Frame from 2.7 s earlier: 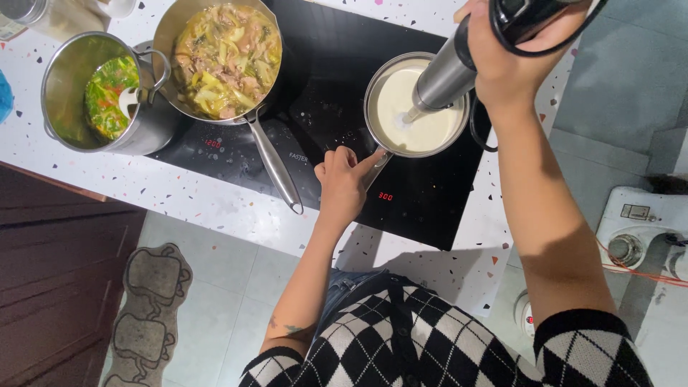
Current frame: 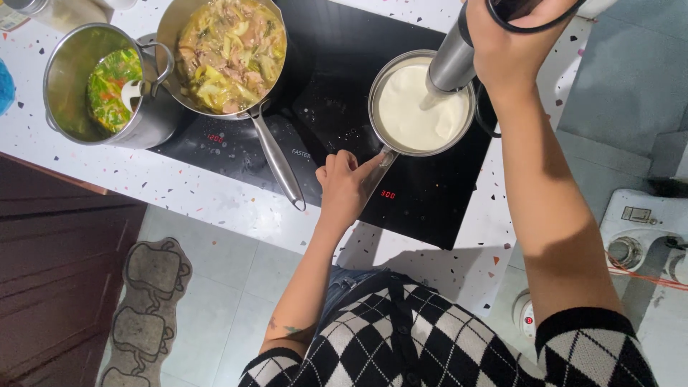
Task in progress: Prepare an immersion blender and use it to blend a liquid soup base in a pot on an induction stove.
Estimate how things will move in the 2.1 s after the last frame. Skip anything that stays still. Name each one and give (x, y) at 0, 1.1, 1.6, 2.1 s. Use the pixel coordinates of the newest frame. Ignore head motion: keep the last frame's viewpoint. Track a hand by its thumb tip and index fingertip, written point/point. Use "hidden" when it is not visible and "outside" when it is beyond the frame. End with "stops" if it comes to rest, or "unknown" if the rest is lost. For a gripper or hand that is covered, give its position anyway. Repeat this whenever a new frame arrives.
silver and black immersion blender: (460, 52) (421, 58) (417, 42) (434, 44)
right hand: outside (415, 17)/outside outside outside

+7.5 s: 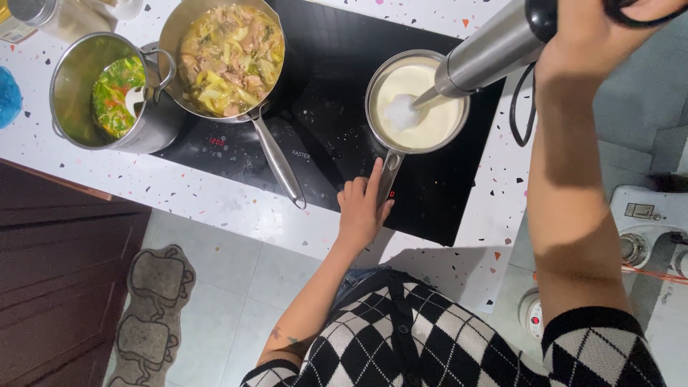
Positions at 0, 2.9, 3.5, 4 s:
silver and black immersion blender: (500, 48) hidden (475, 75) (492, 64)
left hand: (391, 204)/(378, 162) (393, 205)/(378, 165) (376, 250)/(357, 209) (349, 268)/(326, 231)

